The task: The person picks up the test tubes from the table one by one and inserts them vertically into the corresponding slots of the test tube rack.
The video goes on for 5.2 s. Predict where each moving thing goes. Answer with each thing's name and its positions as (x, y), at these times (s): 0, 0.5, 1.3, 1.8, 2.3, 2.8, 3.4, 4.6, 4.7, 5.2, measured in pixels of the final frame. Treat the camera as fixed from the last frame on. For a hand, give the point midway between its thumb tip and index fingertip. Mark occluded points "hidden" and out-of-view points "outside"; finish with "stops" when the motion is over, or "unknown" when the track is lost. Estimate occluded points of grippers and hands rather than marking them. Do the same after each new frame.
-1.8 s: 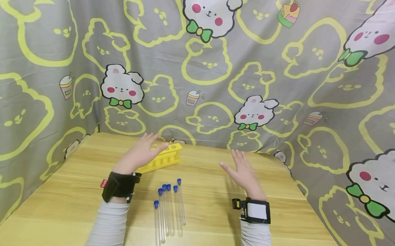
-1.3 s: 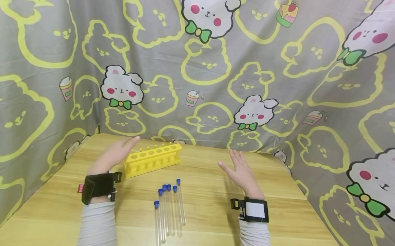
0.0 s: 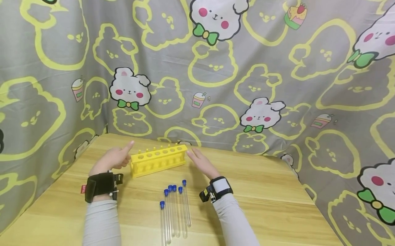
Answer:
yellow test tube rack: (159, 161) (159, 160) (180, 159) (189, 163) stops
clear test tube with blue cap: (187, 204) (187, 204) (187, 204) (187, 204) (187, 204) (187, 204) (187, 204) (191, 201) (192, 199) (195, 186)
left hand: (135, 151) (136, 152) (159, 151) (170, 149) (171, 154) stops
right hand: (194, 149) (191, 149) (212, 156) (220, 163) (222, 163) (222, 162) (193, 182) (192, 190) (192, 189) (198, 175)

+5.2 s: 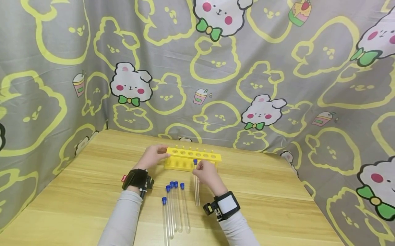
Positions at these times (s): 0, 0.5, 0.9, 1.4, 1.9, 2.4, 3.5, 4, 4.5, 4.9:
clear test tube with blue cap: (197, 183) (197, 169) (193, 158) (186, 145) (181, 145) (176, 150) stops
right hand: (200, 172) (202, 158) (200, 143) (194, 133) (187, 134) (182, 139) (181, 143) (186, 147) (188, 175) (189, 188)

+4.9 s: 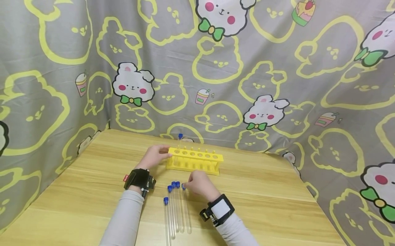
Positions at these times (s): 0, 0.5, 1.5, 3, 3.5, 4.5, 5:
clear test tube with blue cap: (187, 208) (187, 208) (195, 196) (196, 145) (191, 142) (185, 153) (185, 154)
right hand: (191, 189) (188, 195) (196, 182) (206, 133) (200, 131) (192, 143) (192, 143)

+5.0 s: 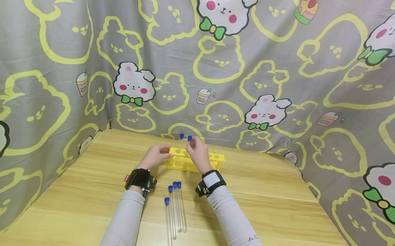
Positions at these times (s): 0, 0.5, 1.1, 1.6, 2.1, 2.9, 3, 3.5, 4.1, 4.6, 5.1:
clear test tube with blue cap: (182, 207) (182, 207) (182, 207) (182, 207) (182, 207) (186, 205) (187, 203) (192, 188) (200, 158) (201, 143) (195, 151)
right hand: (193, 143) (193, 142) (196, 146) (187, 175) (184, 191) (186, 193) (187, 191) (195, 172) (208, 144) (209, 132) (203, 141)

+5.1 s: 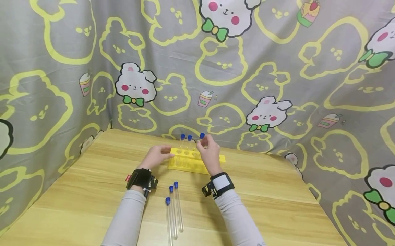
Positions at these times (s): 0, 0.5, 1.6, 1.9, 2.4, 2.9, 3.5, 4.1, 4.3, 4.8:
clear test tube with blue cap: (179, 207) (179, 207) (179, 207) (179, 207) (179, 207) (178, 206) (182, 206) (185, 199) (188, 192) (199, 171)
right hand: (204, 141) (201, 146) (205, 144) (201, 151) (184, 185) (181, 194) (181, 197) (185, 188) (188, 181) (203, 161)

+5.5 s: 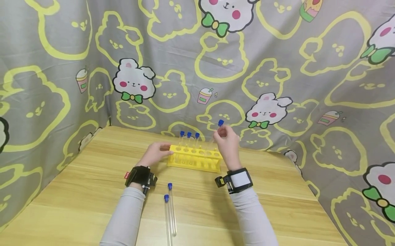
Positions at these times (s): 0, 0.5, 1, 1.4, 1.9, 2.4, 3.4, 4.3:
clear test tube with blue cap: (212, 140) (207, 143) (202, 152) stops
right hand: (220, 131) (215, 135) (208, 144) (207, 145) (206, 144) (208, 144) (181, 181) (175, 194)

